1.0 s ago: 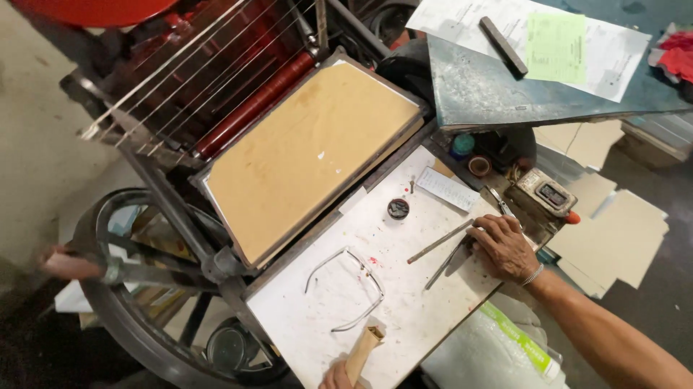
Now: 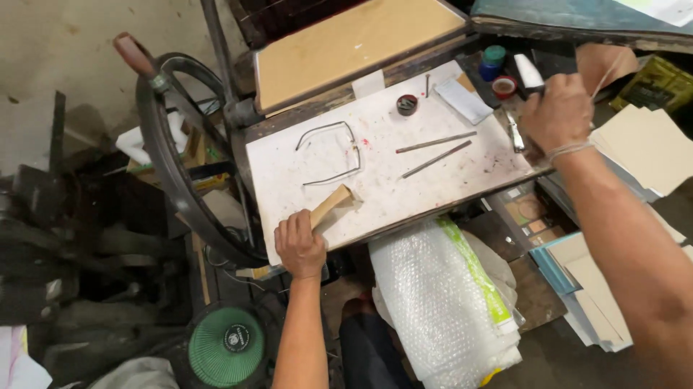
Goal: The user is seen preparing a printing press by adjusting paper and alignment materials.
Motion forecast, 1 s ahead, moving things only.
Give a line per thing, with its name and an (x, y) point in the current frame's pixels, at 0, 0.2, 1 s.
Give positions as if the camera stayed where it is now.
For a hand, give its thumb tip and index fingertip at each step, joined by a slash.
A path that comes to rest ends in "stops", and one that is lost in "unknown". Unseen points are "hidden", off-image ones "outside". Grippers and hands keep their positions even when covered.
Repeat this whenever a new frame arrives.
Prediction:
small green-handled blade tool: (531, 78) (534, 82) (550, 100)
right hand: (533, 100)/(547, 95) (539, 92)/(558, 86) (454, 162)/(453, 156)

